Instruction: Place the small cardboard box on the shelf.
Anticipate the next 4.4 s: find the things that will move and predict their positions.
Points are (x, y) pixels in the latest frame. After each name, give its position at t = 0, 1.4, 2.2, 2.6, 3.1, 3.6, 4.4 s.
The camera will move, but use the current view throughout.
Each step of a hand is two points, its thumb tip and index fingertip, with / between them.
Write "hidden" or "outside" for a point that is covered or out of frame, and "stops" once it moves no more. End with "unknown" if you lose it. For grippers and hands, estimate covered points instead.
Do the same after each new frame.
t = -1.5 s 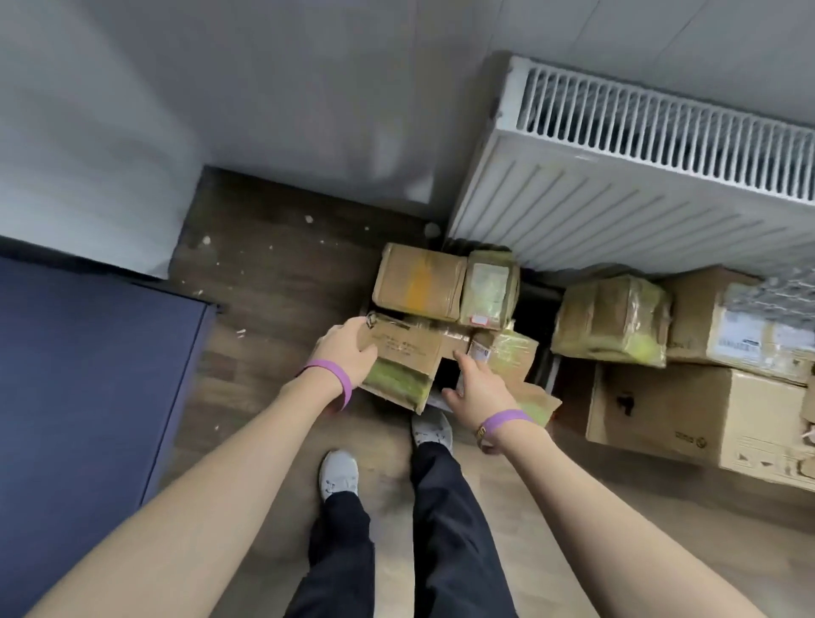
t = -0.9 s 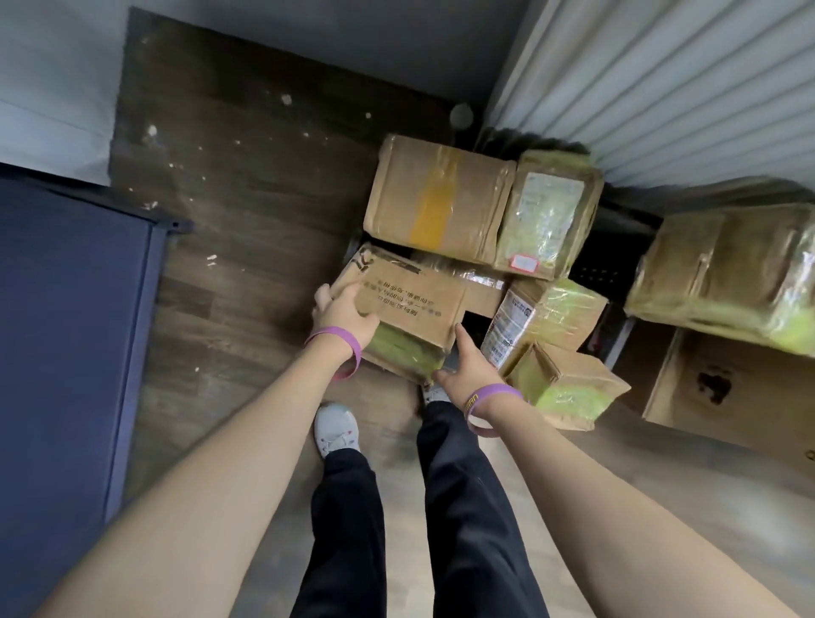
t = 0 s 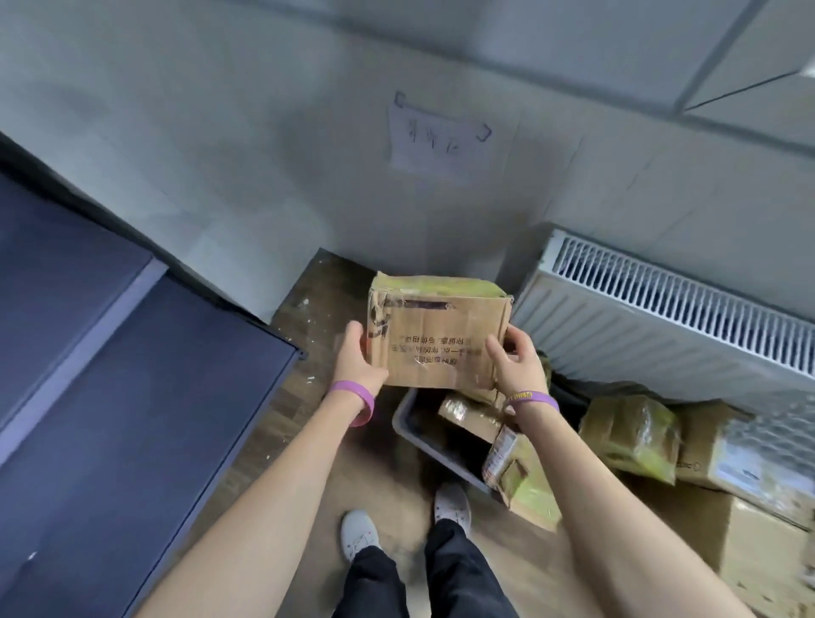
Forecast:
small cardboard box with black print and shipping label: (437, 334) (312, 266) (252, 376) (136, 462) outside hidden hidden
left hand: (389, 369)/(374, 343) (216, 329)/(204, 293) (170, 393)/(116, 357) (71, 486)/(73, 493) outside unknown
right hand: (487, 334)/(493, 325) (428, 268)/(404, 268) (275, 294)/(283, 260) (118, 321)/(98, 279) outside unknown

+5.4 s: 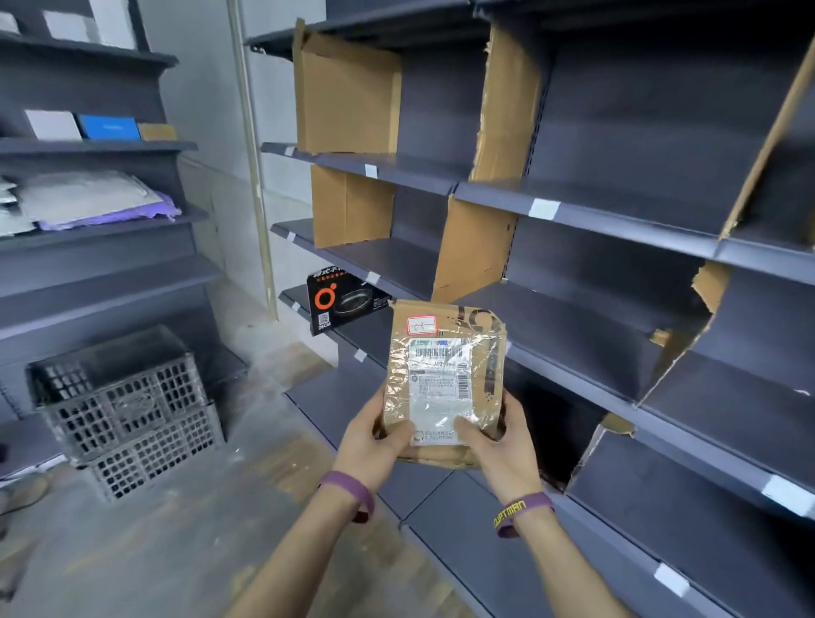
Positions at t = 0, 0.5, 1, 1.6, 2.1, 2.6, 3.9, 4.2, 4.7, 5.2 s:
small cardboard box with black print and shipping label: (444, 382) (353, 289) (332, 237) (345, 225) (323, 156) (347, 127) (391, 140) (385, 138) (374, 136) (374, 136)
left hand: (408, 425)/(406, 385) (326, 317)/(325, 291) (308, 253)/(309, 231) (321, 237)/(325, 227) (302, 178)/(308, 163) (338, 139)/(346, 135) (382, 106)/(381, 122) (370, 122)/(376, 120) (378, 152)/(387, 129) (372, 180)/(380, 157)
right hand: (456, 422)/(480, 388) (360, 313)/(378, 290) (337, 258)/(350, 237) (338, 244)/(360, 229) (320, 190)/(334, 166) (345, 159)/(353, 121) (400, 124)/(417, 112) (395, 139)/(417, 119) (394, 178)/(419, 154) (371, 187)/(388, 162)

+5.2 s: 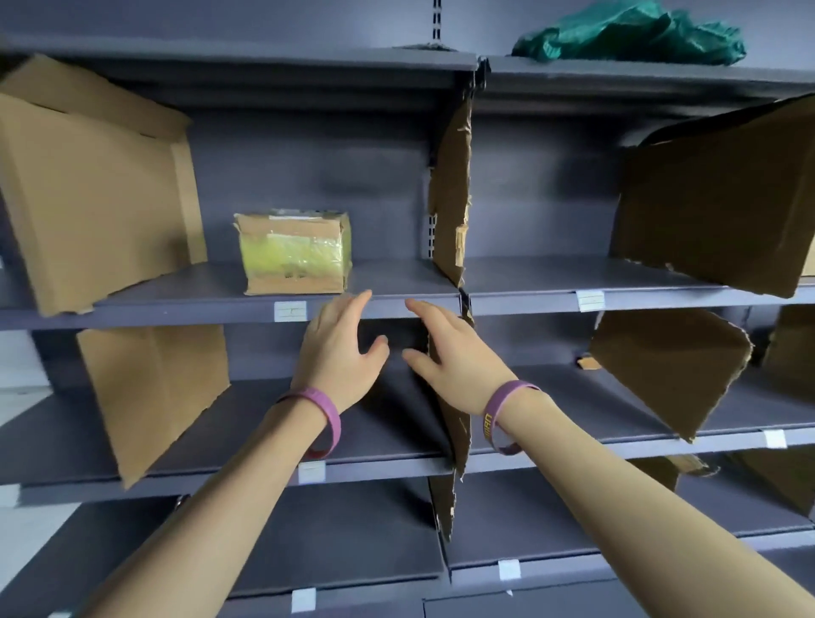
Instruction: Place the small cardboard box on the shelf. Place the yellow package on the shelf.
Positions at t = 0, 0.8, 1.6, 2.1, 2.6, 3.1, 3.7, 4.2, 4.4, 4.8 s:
left hand: (379, 333)/(367, 290) (320, 321)/(313, 278) outside outside outside outside outside outside outside outside
right hand: (404, 348)/(406, 296) (336, 329)/(332, 283) outside outside outside outside outside outside outside outside

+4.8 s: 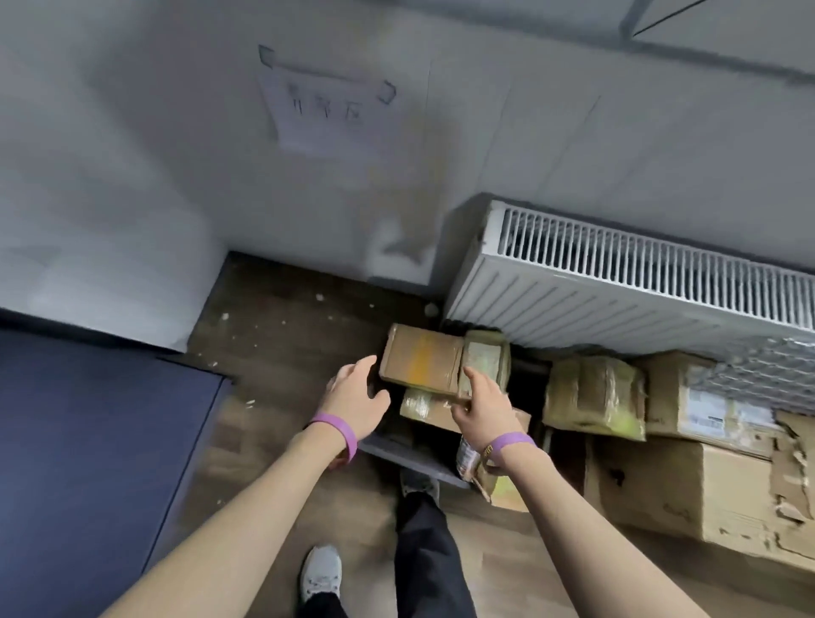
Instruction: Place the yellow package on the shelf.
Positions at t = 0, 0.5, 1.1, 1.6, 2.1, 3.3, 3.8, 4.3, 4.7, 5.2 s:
cardboard package with yellow-orange tape stripe: (422, 359) (424, 356) (413, 363) (365, 298) (295, 228) outside outside hidden hidden hidden
left hand: (380, 388)/(372, 352) (401, 365)/(389, 339) (385, 349)/(371, 346) (303, 339)/(236, 293) (160, 300)/(132, 294) outside unknown
right hand: (456, 403)/(465, 364) (449, 384)/(454, 361) (444, 361)/(454, 359) (471, 246)/(446, 265) (394, 278)/(399, 231) outside outside unknown

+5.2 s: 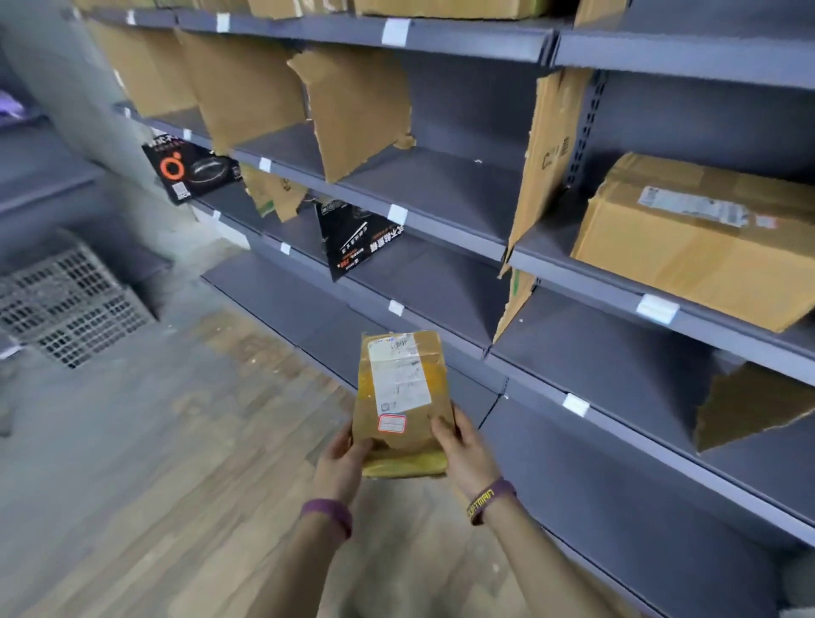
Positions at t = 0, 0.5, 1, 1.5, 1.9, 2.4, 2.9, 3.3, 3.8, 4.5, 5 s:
cardboard package with yellow-orange tape stripe: (401, 403) (302, 355) (220, 304) (163, 249) (170, 230) (195, 228) (217, 220) (222, 213) (221, 209) (229, 195) (226, 191)
left hand: (370, 444)/(371, 420) (257, 368)/(261, 351) (170, 309)/(175, 297) (125, 249)/(130, 241) (134, 230)/(139, 218) (155, 222)/(166, 214) (181, 217)/(192, 215) (187, 211)/(198, 209) (186, 204)/(198, 202) (205, 182)/(217, 177) (190, 189)/(205, 180)
right hand: (432, 416)/(430, 397) (309, 356)/(306, 346) (224, 300)/(229, 293) (169, 238)/(173, 236) (172, 220)/(173, 218) (185, 223)/(195, 224) (202, 215)/(204, 212) (204, 209)/(206, 208) (199, 205)/(202, 200) (215, 186)/(230, 176) (207, 200)/(214, 182)

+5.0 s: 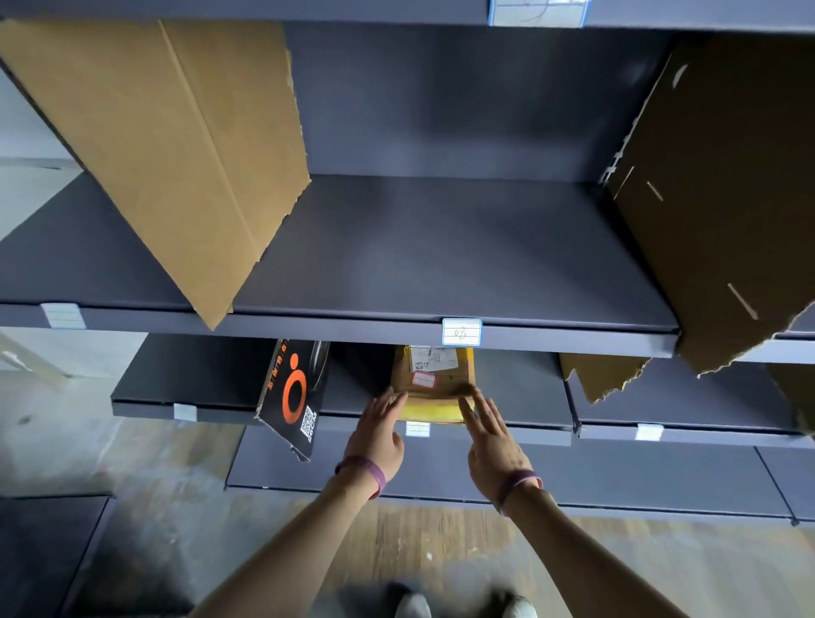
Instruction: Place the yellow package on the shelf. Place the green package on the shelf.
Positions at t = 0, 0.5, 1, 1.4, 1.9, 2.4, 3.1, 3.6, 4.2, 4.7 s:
left hand: (391, 428)/(403, 387) (403, 418)/(407, 369) (505, 438)/(501, 403) outside outside outside outside unknown
right hand: (488, 441)/(462, 388) (481, 422)/(465, 364) (542, 463)/(553, 414) outside outside outside unknown

